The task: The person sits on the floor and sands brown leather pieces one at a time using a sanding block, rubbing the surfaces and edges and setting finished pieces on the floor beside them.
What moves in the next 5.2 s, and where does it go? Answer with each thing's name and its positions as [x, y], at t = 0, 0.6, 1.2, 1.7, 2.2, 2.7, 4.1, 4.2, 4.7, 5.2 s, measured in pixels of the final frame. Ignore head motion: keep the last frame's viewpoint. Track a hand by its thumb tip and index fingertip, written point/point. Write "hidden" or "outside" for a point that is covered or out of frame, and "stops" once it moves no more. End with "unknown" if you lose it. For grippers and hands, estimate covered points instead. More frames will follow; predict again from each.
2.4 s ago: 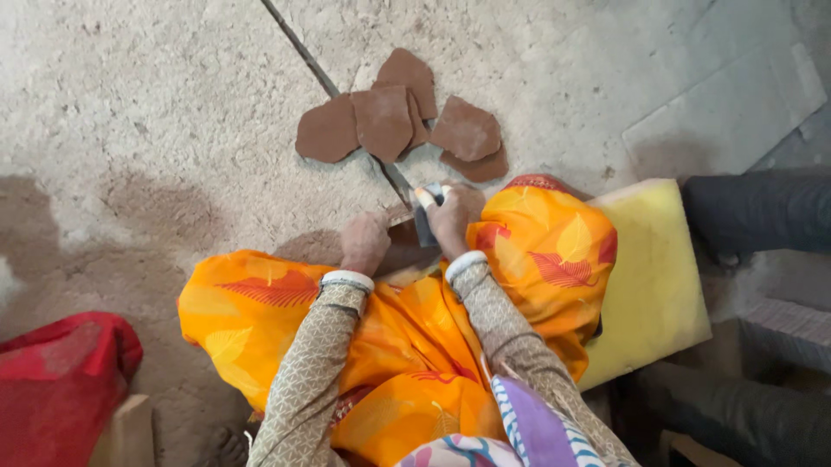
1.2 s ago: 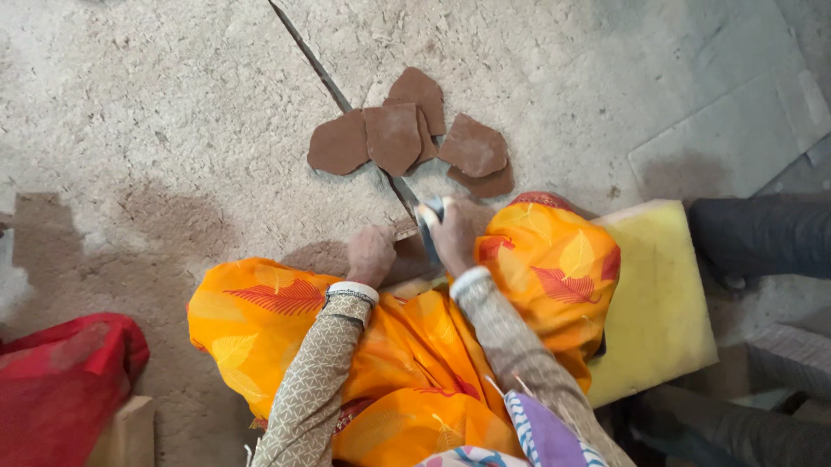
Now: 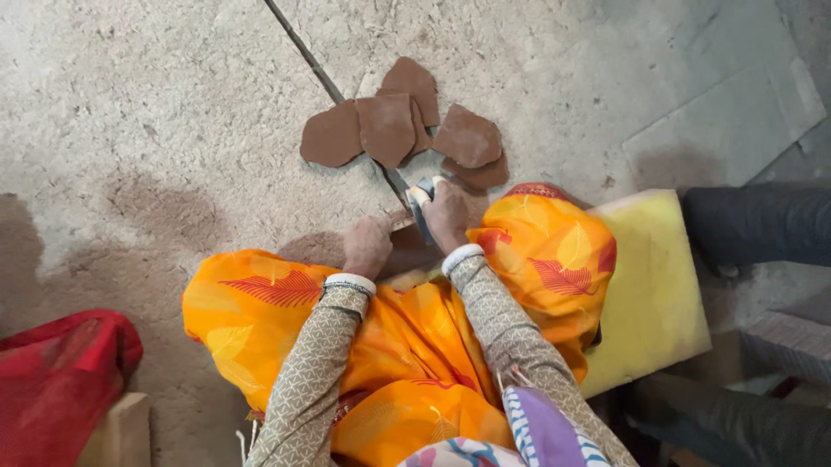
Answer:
brown leather piece: [404, 233] [411, 234] [414, 249] [410, 246] [395, 249] stops
dark gray sanding block: [422, 214] [440, 233] [442, 233] [424, 233] [410, 245] [408, 224] [406, 208] [408, 211] [417, 232] [417, 241]
left hand: [384, 230]/[386, 230] [397, 230]/[395, 225] [404, 233]/[414, 216] [400, 235]/[411, 219] [390, 234]/[399, 221] [393, 235]/[397, 226] [392, 234]/[396, 227] [392, 232]/[394, 226] [397, 231]/[399, 225] [395, 236]/[401, 225]
right hand: [422, 199]/[432, 190] [434, 197]/[426, 194] [440, 198]/[427, 212] [415, 205]/[423, 202] [403, 207]/[412, 196] [391, 196]/[407, 187] [399, 198]/[414, 182] [402, 192]/[418, 172] [406, 205]/[419, 190] [413, 203]/[423, 199]

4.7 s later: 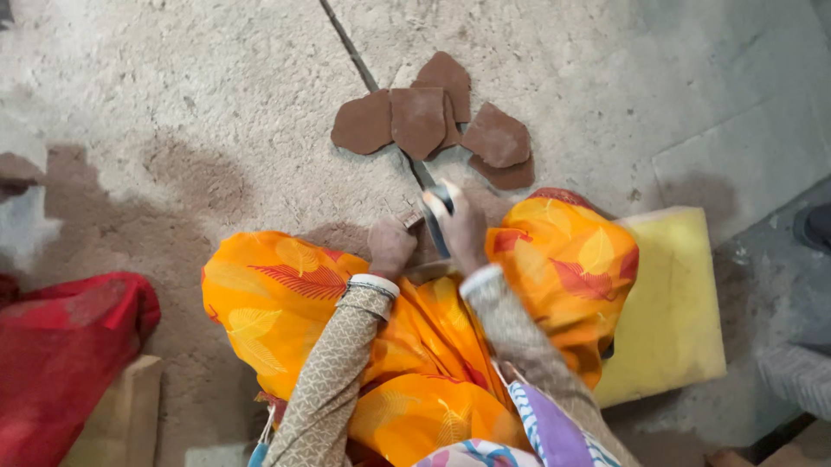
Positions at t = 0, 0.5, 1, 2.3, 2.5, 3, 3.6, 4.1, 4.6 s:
dark gray sanding block: [438, 224] [437, 234] [440, 242] [435, 237] [435, 209] [430, 206] [439, 240] [433, 222] hidden
right hand: [430, 196]/[444, 183] [436, 196]/[447, 193] [434, 196]/[445, 187] [429, 194]/[444, 185] [425, 192]/[441, 184] [424, 186]/[440, 172] [430, 196]/[440, 189] [427, 189]/[443, 173] [439, 247]/[440, 196]

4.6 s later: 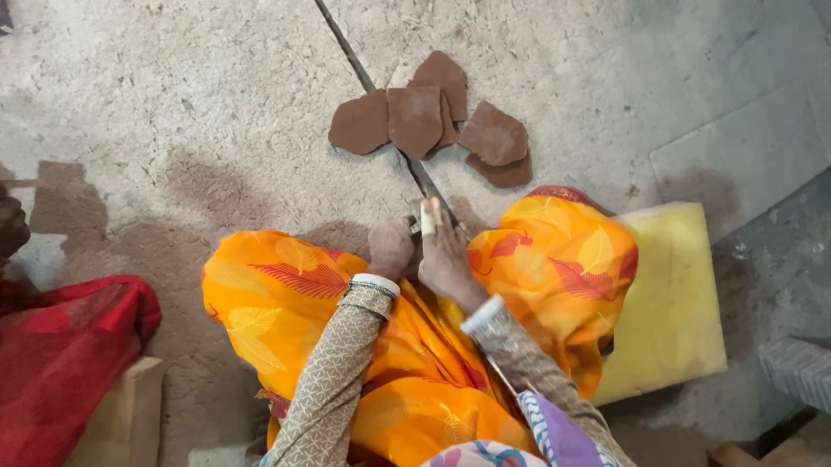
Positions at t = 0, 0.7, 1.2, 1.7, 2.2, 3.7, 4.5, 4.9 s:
brown leather piece: [415, 239] [422, 235] [420, 236] [414, 237] [416, 235] [420, 235] [421, 230] [400, 231]
left hand: [414, 229]/[420, 221] [411, 228]/[422, 218] [409, 230]/[422, 212] [416, 221]/[416, 222] [417, 220]/[419, 217] [413, 225]/[424, 211] [432, 222]/[434, 206] [404, 224]/[402, 217]
right hand: [438, 248]/[438, 197] [439, 244]/[438, 224] [440, 248]/[440, 209] [438, 246]/[427, 203] [436, 242]/[426, 204] [442, 240]/[436, 226] [447, 229]/[444, 191] [421, 231]/[419, 193]

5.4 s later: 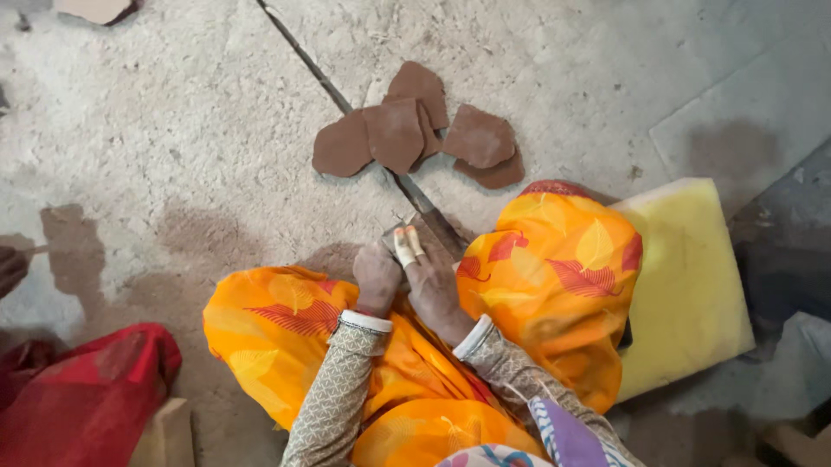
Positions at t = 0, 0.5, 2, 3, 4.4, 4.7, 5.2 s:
brown leather piece: [393, 246] [401, 251] [399, 250] [402, 250] [403, 255] [415, 235] [426, 267]
dark gray sanding block: [412, 240] [416, 241] [409, 236] hidden [409, 237] [437, 221] [440, 222]
left hand: [397, 243]/[392, 250] [394, 245]/[398, 239] [392, 249]/[395, 243] [395, 247]/[399, 237] [418, 230]/[419, 223] [422, 225]/[422, 211] [414, 232]/[434, 226]
right hand: [420, 270]/[405, 231] [428, 257]/[414, 220] [423, 266]/[410, 224] [423, 249]/[415, 212] [429, 251]/[417, 212] [448, 231]/[439, 198] [453, 238]/[439, 201]

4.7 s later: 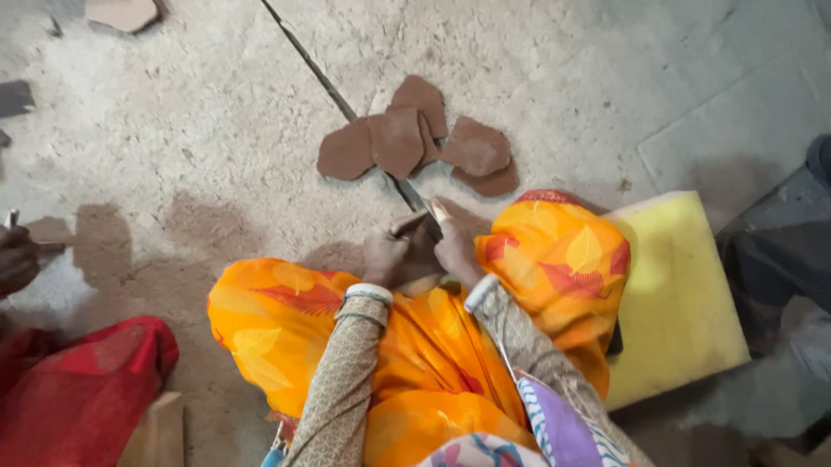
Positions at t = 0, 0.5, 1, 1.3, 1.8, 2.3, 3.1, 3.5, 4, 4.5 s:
brown leather piece: [410, 236] [420, 265] [422, 270] [420, 262] [420, 244] [404, 243] [391, 232] [405, 229] stops
dark gray sanding block: [432, 224] [433, 219] [434, 216] [444, 224] [454, 237] [417, 271] [382, 236] [375, 270] [391, 274] [399, 272]
left hand: [417, 227]/[418, 214] [409, 230]/[429, 226] [412, 238]/[432, 232] [409, 232]/[435, 222] [375, 223]/[407, 195] [358, 216]/[412, 198] [370, 214]/[406, 196] [365, 224]/[393, 198] [376, 215]/[401, 204] [373, 217]/[395, 202]
right hand: [443, 234]/[435, 202] [446, 236]/[433, 199] [440, 249]/[433, 211] [462, 256]/[447, 220] [472, 268]/[458, 232] [430, 297]/[407, 255] [364, 253]/[376, 199] [362, 284]/[372, 229] [377, 294]/[385, 239] [382, 299]/[387, 246]

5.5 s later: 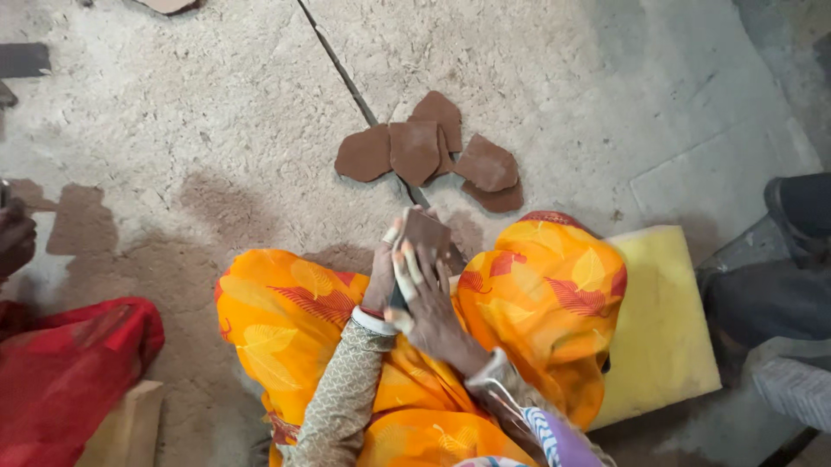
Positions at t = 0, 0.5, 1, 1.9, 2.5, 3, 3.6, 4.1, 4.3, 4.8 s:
brown leather piece: [425, 239] [420, 240] [419, 239] [408, 244] [409, 241] [406, 240] [408, 241] [403, 241] [420, 233] [419, 235]
dark gray sanding block: [403, 285] [406, 298] [405, 291] [426, 247] [419, 263] [418, 225] [424, 243] [425, 249] [436, 283] [410, 287]
left hand: [390, 230]/[420, 213] [389, 217]/[408, 208] [394, 217]/[413, 207] [399, 211]/[425, 207] [389, 205]/[421, 212] [388, 206]/[416, 195] [386, 214]/[417, 204] [382, 216]/[404, 201] [391, 214]/[413, 196] [391, 214]/[414, 200]
right hand: [388, 295]/[402, 241] [391, 310]/[397, 254] [393, 311]/[398, 259] [430, 269]/[425, 212] [432, 283]/[417, 240] [401, 245]/[411, 202] [414, 265]/[425, 218] [411, 280]/[421, 232] [416, 303]/[422, 256] [393, 322]/[398, 270]

